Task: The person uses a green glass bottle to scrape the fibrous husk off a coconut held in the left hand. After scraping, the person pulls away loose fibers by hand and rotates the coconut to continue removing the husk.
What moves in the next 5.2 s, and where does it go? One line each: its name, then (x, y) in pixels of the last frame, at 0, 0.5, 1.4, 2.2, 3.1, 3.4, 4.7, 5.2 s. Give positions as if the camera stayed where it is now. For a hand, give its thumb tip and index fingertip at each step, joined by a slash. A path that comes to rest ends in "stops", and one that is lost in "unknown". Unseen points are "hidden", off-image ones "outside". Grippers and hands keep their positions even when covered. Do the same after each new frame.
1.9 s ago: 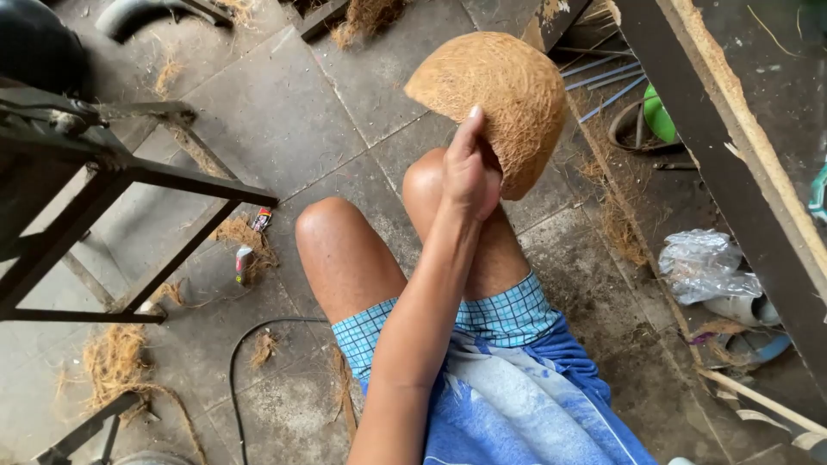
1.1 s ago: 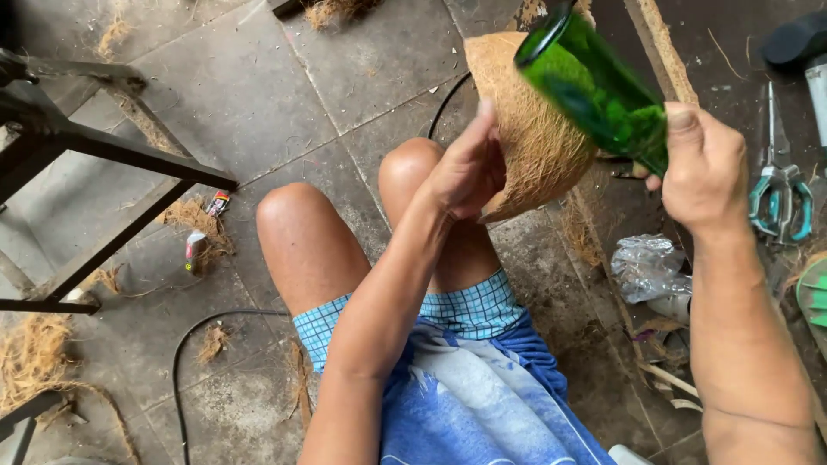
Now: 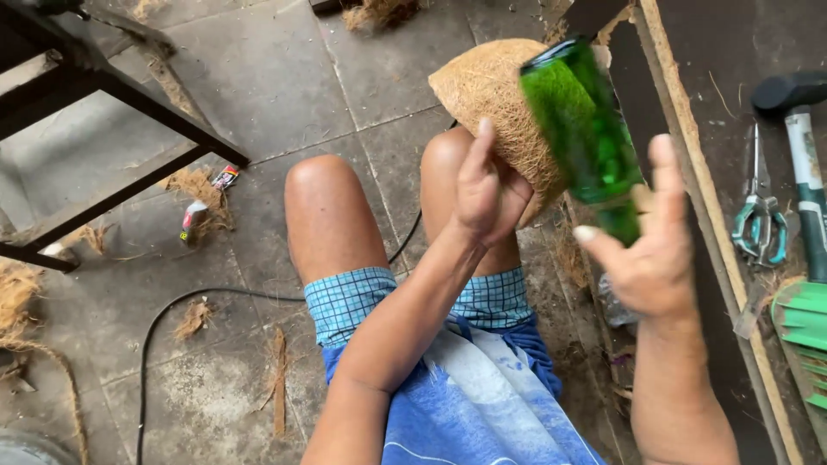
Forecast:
brown coconut fiber shell: (507, 114) (544, 123) (457, 38) (370, 105) (390, 107) (398, 117) (383, 132) (394, 133)
green glass bottle: (584, 132) (509, 136) (575, 17) (488, 71) (375, 141) (465, 102) (476, 106) (494, 92)
left hand: (486, 117)/(531, 106) (475, 123)/(513, 103) (379, 68)/(414, 27) (301, 168)/(333, 115) (315, 152)/(349, 118) (332, 146)/(364, 116) (322, 173)/(361, 131) (331, 180)/(368, 130)
right hand: (567, 229)/(650, 135) (542, 204)/(513, 176) (607, 84)/(593, 51) (549, 127)/(509, 110) (434, 217)/(452, 155) (499, 178)/(491, 127) (510, 165)/(516, 100) (550, 130)/(520, 92)

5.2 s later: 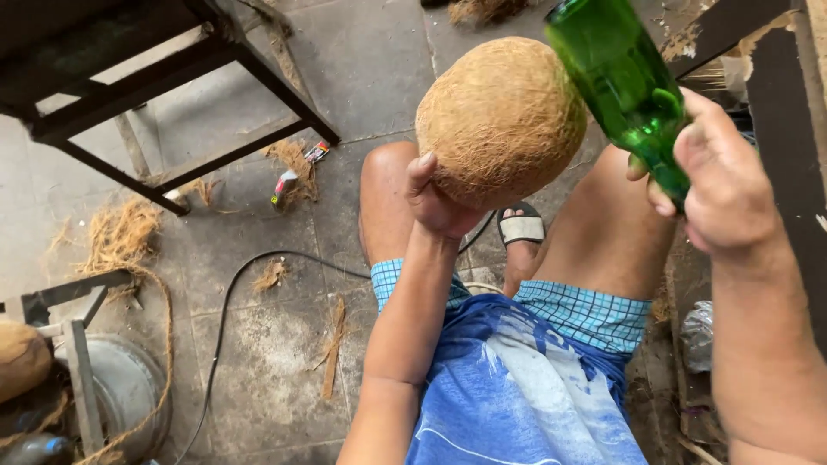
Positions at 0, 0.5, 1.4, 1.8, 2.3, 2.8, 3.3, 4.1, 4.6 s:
brown coconut fiber shell: (501, 121) (494, 120) (508, 117) (526, 106) (515, 101) (525, 96) (523, 99) (539, 89) (531, 102)
green glass bottle: (623, 88) (585, 111) (532, 131) (524, 149) (653, 110) (684, 95) (625, 80) (570, 135) (612, 108)
left hand: (433, 159)/(474, 116) (439, 152)/(475, 112) (449, 114)/(493, 89) (473, 125)/(495, 113) (529, 165)/(517, 119) (535, 169)/(526, 114) (544, 141)/(527, 156) (520, 127)/(548, 120) (520, 122)/(554, 104)
right hand: (684, 133)/(650, 92) (603, 191)/(645, 119) (545, 199)/(611, 126) (543, 221)/(589, 146) (696, 167)/(672, 152) (738, 122)/(696, 129) (657, 134)/(666, 86) (612, 207)/(624, 149) (618, 177)/(631, 118)

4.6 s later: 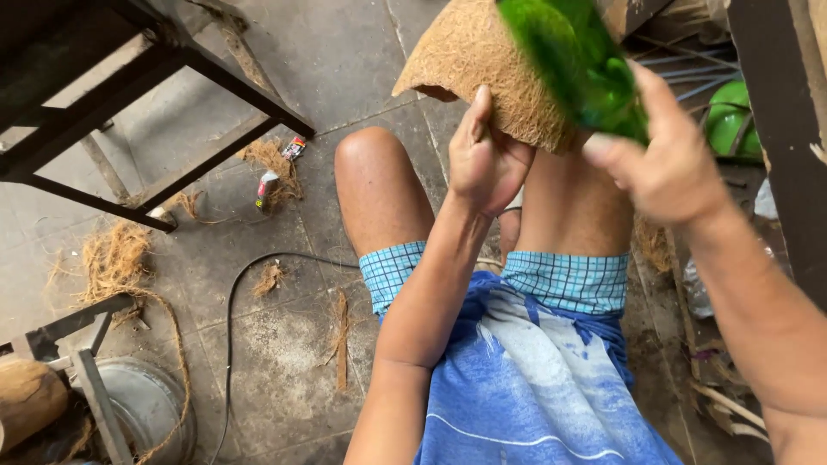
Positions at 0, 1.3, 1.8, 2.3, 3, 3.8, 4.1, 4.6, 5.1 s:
brown coconut fiber shell: (491, 67) (539, 49) (551, 23) (540, 42) (518, 44) (529, 33) (521, 47) (492, 51) (472, 58)
green glass bottle: (576, 62) (700, 31) (580, 68) (664, 41) (656, 47) (543, 139) (643, 25) (618, 30) (563, 67)
left hand: (484, 91)/(516, 66) (512, 77)/(539, 62) (545, 84)/(572, 45) (526, 83)/(574, 56) (463, 73)/(519, 31) (430, 73)/(494, 45) (426, 68)/(484, 30) (504, 105)/(499, 59) (466, 68)/(520, 46)
right hand: (590, 137)/(599, 70) (735, 86)/(750, 2) (614, 155)/(572, 158) (668, 149)/(737, 43) (698, 130)/(702, 50) (599, 168)/(631, 133) (701, 94)/(689, 37) (674, 89)/(661, 36) (567, 166)/(631, 57)

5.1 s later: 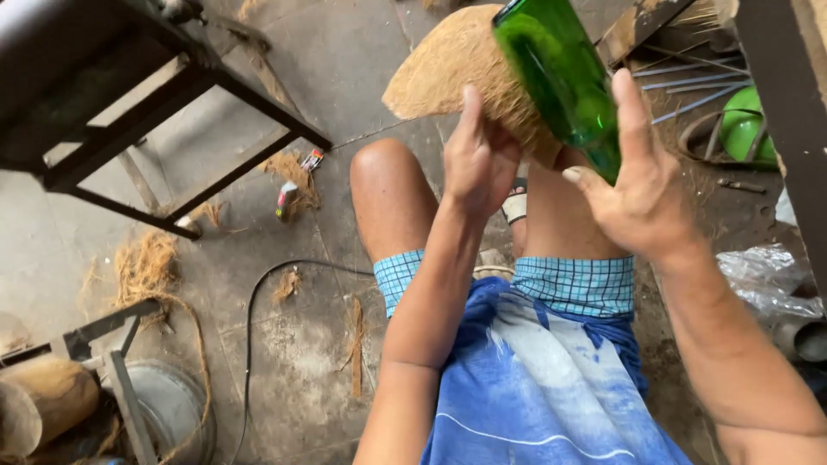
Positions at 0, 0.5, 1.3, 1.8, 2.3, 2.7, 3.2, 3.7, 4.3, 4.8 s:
brown coconut fiber shell: (478, 78) (497, 77) (496, 70) (491, 89) (474, 96) (450, 92) (459, 81) (452, 73) (463, 74) (473, 100)
green glass bottle: (563, 84) (636, 52) (649, 32) (649, 57) (580, 57) (556, 93) (560, 55) (567, 53) (598, 43) (557, 66)
left hand: (472, 87)/(523, 65) (481, 90)/(502, 72) (466, 97)/(496, 66) (375, 122)/(465, 58) (368, 95)/(452, 50) (354, 108)/(434, 53) (439, 98)/(460, 84) (431, 98)/(462, 83) (438, 101)/(464, 80) (412, 92)/(472, 74)
right hand: (572, 176)/(628, 74) (684, 106)/(661, 110) (705, 70)/(670, 56) (646, 163)/(667, 87) (634, 110)/(633, 49) (592, 181)/(607, 89) (598, 110)/(598, 70) (562, 145)/(583, 82) (588, 135)/(595, 98) (561, 158)/(604, 65)

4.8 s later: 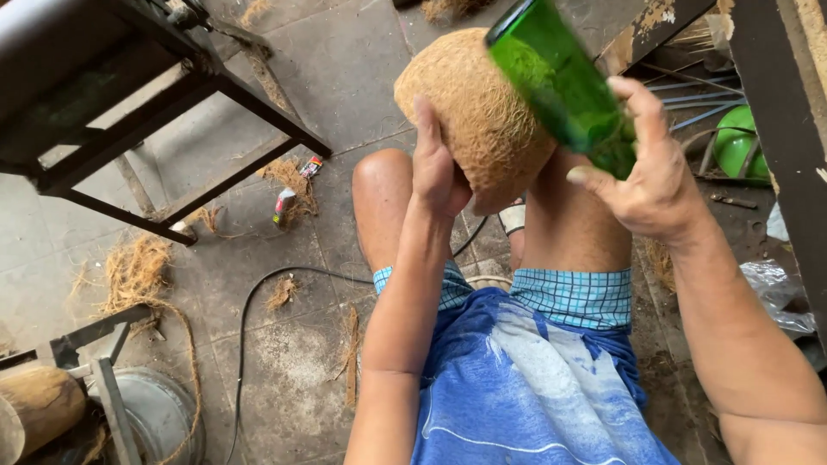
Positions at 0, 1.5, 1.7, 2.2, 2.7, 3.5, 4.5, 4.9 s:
brown coconut fiber shell: (478, 114) (515, 109) (521, 99) (527, 98) (489, 103) (484, 129) (467, 99) (471, 113)
green glass bottle: (563, 84) (543, 198) (561, 201) (565, 179) (669, 39) (559, 103) (523, 168) (582, 86)
left hand: (418, 104)/(476, 88) (424, 103)/(530, 110) (433, 98)/(502, 80) (465, 134)/(480, 152) (413, 128)/(443, 73) (418, 82)/(483, 81) (420, 111)/(497, 126) (457, 164)/(476, 121)
right hand: (565, 173)/(610, 85) (595, 205)/(611, 170) (610, 221)/(621, 167) (608, 219)/(639, 167) (675, 118)/(645, 110) (582, 174)/(620, 98) (558, 199)/(586, 172) (648, 109)/(597, 134)

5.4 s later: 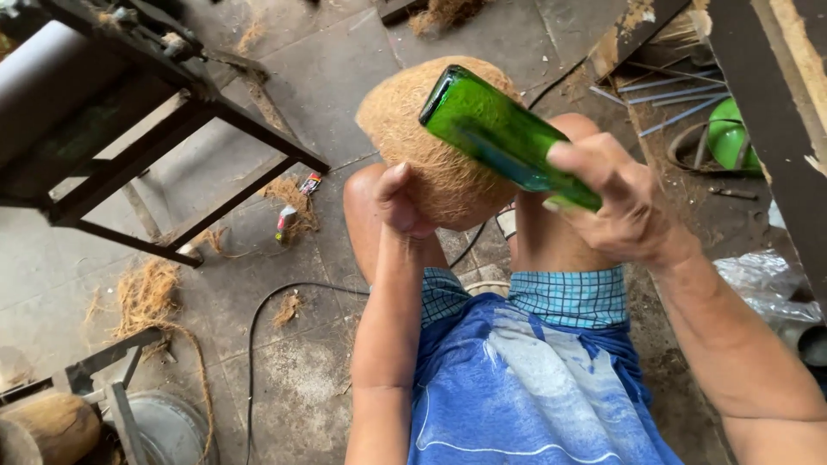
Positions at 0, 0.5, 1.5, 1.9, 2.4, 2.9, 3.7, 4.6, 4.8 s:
brown coconut fiber shell: (442, 139) (446, 137) (456, 111) (450, 107) (462, 90) (443, 90) (481, 102) (460, 143) (459, 156)
green glass bottle: (504, 134) (528, 101) (515, 75) (502, 106) (584, 47) (547, 60) (531, 122) (530, 153) (518, 226)
left hand: (409, 168)/(436, 128) (404, 163)/(432, 118) (398, 130)/(426, 93) (399, 130)/(433, 89) (400, 122)/(429, 87) (415, 119)/(442, 84) (400, 118)/(484, 94) (371, 130)/(454, 112) (375, 128)/(440, 109)
right hand: (547, 177)/(566, 160) (556, 186)/(578, 133) (580, 117)/(557, 142) (530, 188)/(545, 127) (619, 97)/(584, 108) (547, 130)/(549, 117) (586, 191)/(574, 124) (586, 222)/(581, 152) (569, 211)/(570, 187)

